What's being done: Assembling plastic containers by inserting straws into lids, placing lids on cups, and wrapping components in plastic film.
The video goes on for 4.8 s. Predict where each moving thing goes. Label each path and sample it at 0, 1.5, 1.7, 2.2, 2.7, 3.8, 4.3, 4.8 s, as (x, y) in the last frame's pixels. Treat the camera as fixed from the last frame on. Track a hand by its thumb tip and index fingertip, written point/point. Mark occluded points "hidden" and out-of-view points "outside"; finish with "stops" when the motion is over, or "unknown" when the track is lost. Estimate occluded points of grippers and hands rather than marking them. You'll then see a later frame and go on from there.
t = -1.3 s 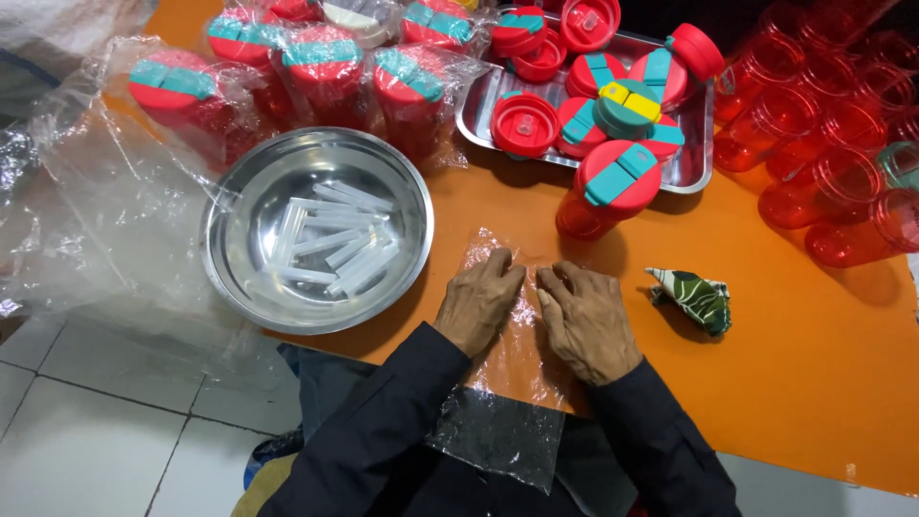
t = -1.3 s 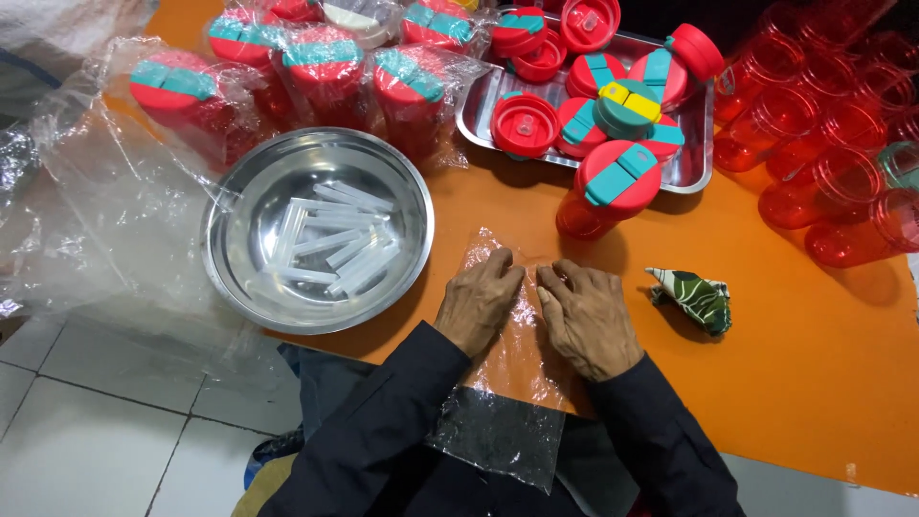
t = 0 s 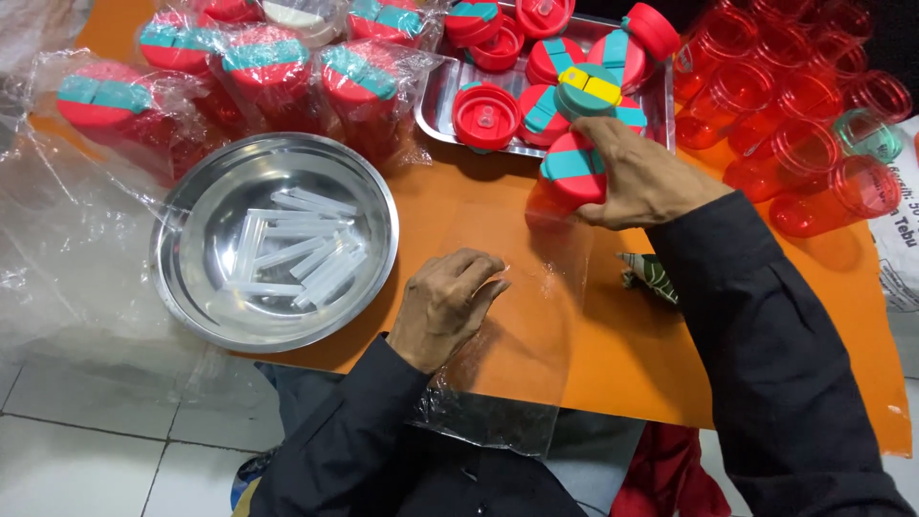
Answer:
red tumbler with red and teal lid: (570, 181) (541, 196) (535, 195) (509, 210) (505, 202) (504, 249) (493, 267) (493, 267)
clear plastic bag: (510, 327) (516, 314) (518, 308) (509, 230) (503, 227) (511, 239) (512, 239) (519, 231)
left hand: (506, 279)/(504, 269) (553, 277)/(434, 168) (552, 265)/(433, 166) (549, 243)/(430, 158) (553, 249)/(431, 159) (532, 274)/(470, 159) (485, 202)/(474, 193) (471, 169)/(466, 169)
right hand: (577, 213)/(569, 125) (537, 233)/(558, 118) (526, 236)/(555, 113) (511, 264)/(518, 144) (509, 258)/(524, 137) (560, 179)/(535, 170) (548, 191)/(545, 181) (601, 177)/(571, 157)

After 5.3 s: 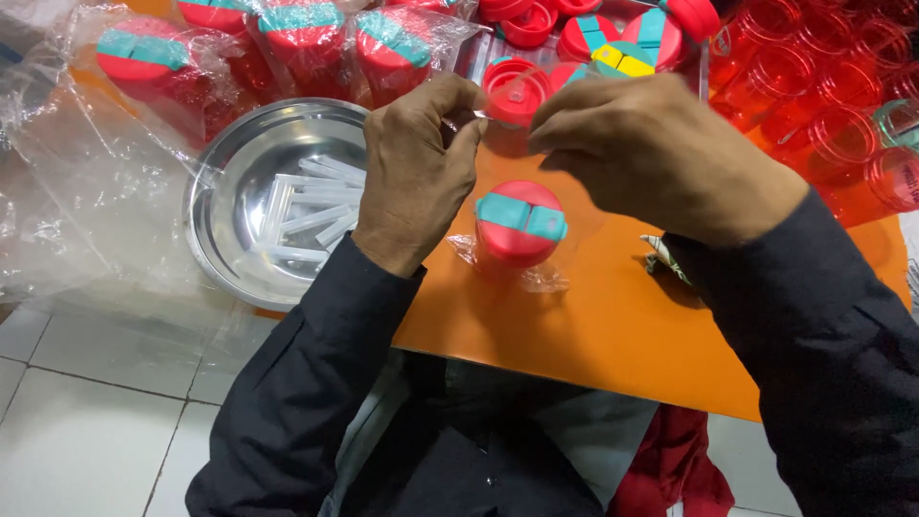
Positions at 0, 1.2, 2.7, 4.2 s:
red tumbler with red and teal lid: (515, 233) (496, 228) (522, 238) (522, 238)
clear plastic bag: (523, 201) (514, 208) (539, 208) (552, 219)
left hand: (476, 118)/(488, 113) (474, 122)/(487, 132) (476, 242)/(504, 177) (516, 277)/(502, 154)
right hand: (547, 148)/(537, 154) (514, 263)/(563, 217) (644, 245)/(625, 199) (570, 298)/(633, 151)

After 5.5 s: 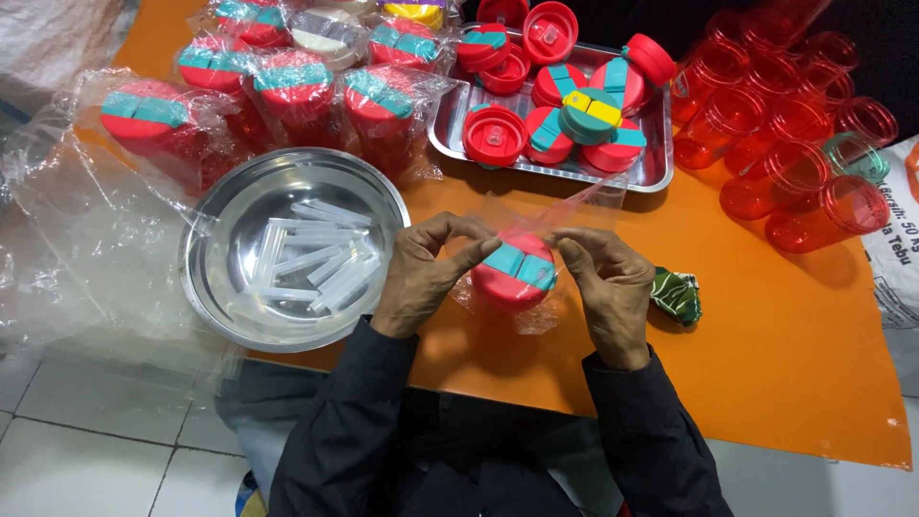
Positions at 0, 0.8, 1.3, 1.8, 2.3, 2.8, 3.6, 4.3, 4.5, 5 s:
red tumbler with red and teal lid: (511, 279) (511, 279) (511, 279) (514, 284) (515, 284) (513, 283) (515, 287) (514, 292) (511, 292) (508, 181)
clear plastic bag: (523, 263) (516, 260) (516, 269) (516, 278) (516, 285) (514, 285) (515, 290) (514, 295) (513, 296) (519, 196)
left hand: (499, 246)/(491, 238) (467, 222)/(452, 230) (460, 241)/(493, 225) (527, 278)/(493, 248) (520, 330)/(486, 263) (513, 333)/(490, 265) (533, 347)/(509, 242) (520, 337)/(496, 255) (518, 337)/(494, 253) (522, 245)/(491, 138)
right hand: (553, 237)/(553, 227) (574, 228)/(605, 189) (562, 254)/(536, 238) (563, 260)/(540, 253) (585, 241)/(545, 271) (482, 342)/(510, 242) (498, 332)/(532, 239) (515, 337)/(540, 248) (510, 329)/(540, 257) (507, 255)/(556, 152)

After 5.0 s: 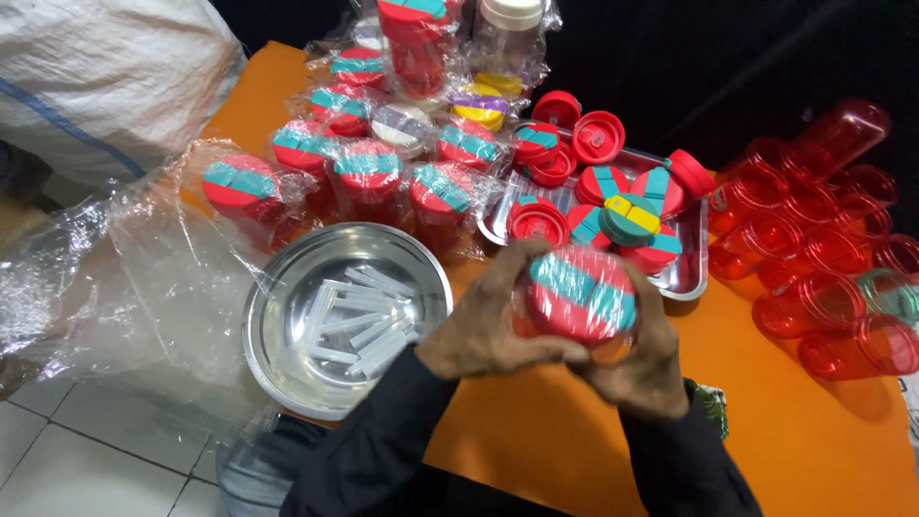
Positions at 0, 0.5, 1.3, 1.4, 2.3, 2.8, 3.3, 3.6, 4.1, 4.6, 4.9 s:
red tumbler with red and teal lid: (577, 302) (514, 75) (487, 40) (489, 42) (491, 54) stops
clear plastic bag: (577, 302) (514, 74) (487, 38) (489, 40) (491, 53) (490, 51) (492, 53) stops
left hand: (579, 354)/(557, 245) (510, 28)/(491, 36) outside outside (492, 14)/(468, 3) outside/(468, 1) outside outside outside (481, 0)/(487, 12) (518, 81)/outside
right hand: (557, 351)/(615, 262) (496, 98)/(537, 29) (470, 45)/outside (471, 46)/outside (478, 65)/(525, 3) (478, 70)/(540, 6) (472, 71)/(546, 6) (474, 71)/(556, 3) (481, 69)/outside (545, 0)/(507, 2) outside

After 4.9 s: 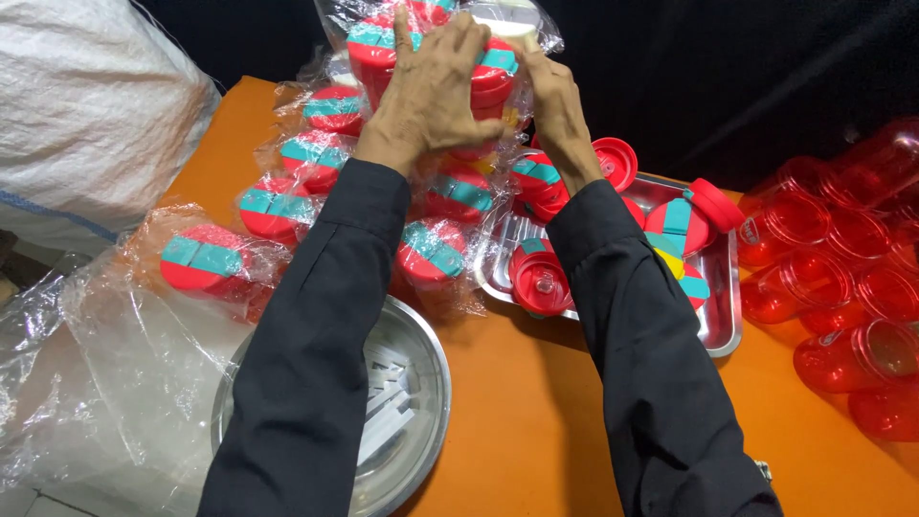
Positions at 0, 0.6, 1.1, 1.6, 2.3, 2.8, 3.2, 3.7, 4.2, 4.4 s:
translucent red cup without lid: (887, 411) (887, 411) (887, 411) (887, 411) (887, 411) (887, 411) (887, 411) (887, 411) (887, 411) (910, 402)
left hand: (514, 123)/(485, 33) (491, 120)/(487, 27) (487, 122)/(485, 26) (484, 134)/(484, 14) (465, 145)/(482, 22) (509, 233)/(523, 189) (610, 380)/(610, 351) (711, 485)/(717, 460) (782, 461)/(813, 435) (776, 464)/(800, 440)
right hand: (526, 37)/(482, 38) (512, 46)/(514, 80) (574, 86)/(554, 87) (532, 128)/(559, 89) (529, 144)/(563, 89) (568, 268)/(567, 236) (616, 374)/(610, 355) (739, 455)/(737, 474) (891, 430)/outside (880, 413)/outside

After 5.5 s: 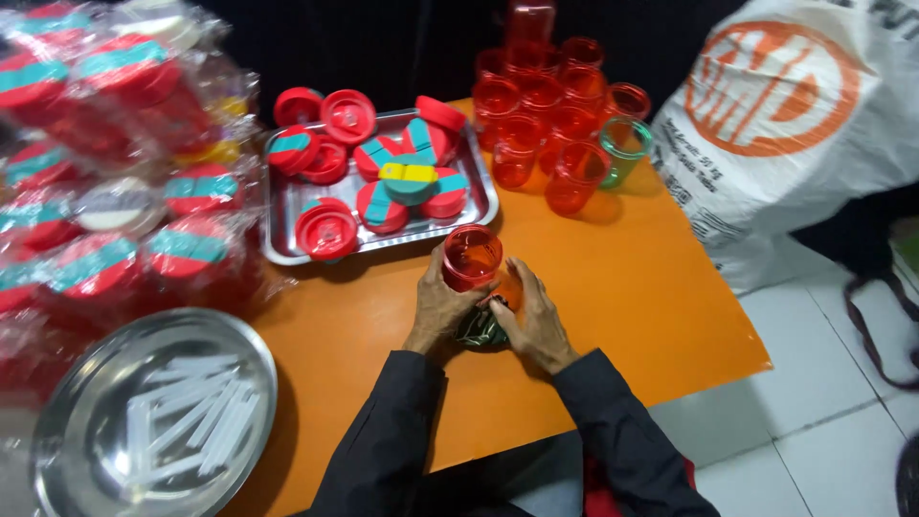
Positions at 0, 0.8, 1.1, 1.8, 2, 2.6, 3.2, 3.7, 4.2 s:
green and white patterned cloth: (484, 327) (487, 303) (476, 307) (363, 234) (395, 249) (369, 294) (357, 297) (389, 290) (380, 293)
translucent red cup without lid: (472, 264) (381, 273) (370, 274) (357, 268) (364, 276) (371, 275) (359, 285) (370, 283) (369, 284)
left hand: (501, 281)/(459, 235) (362, 271)/(369, 252) (326, 277)/(347, 245) (323, 263)/(333, 245) (330, 261)/(335, 246) (331, 263)/(333, 246) (306, 270)/(323, 264) (320, 269)/(329, 257) (313, 270)/(328, 259)
right hand: (493, 310)/(508, 261) (483, 323)/(475, 304) (466, 317)/(458, 313) (364, 263)/(354, 259) (384, 271)/(384, 273) (344, 359)/(343, 303) (317, 359)/(328, 296) (326, 349)/(334, 297) (323, 341)/(332, 286)

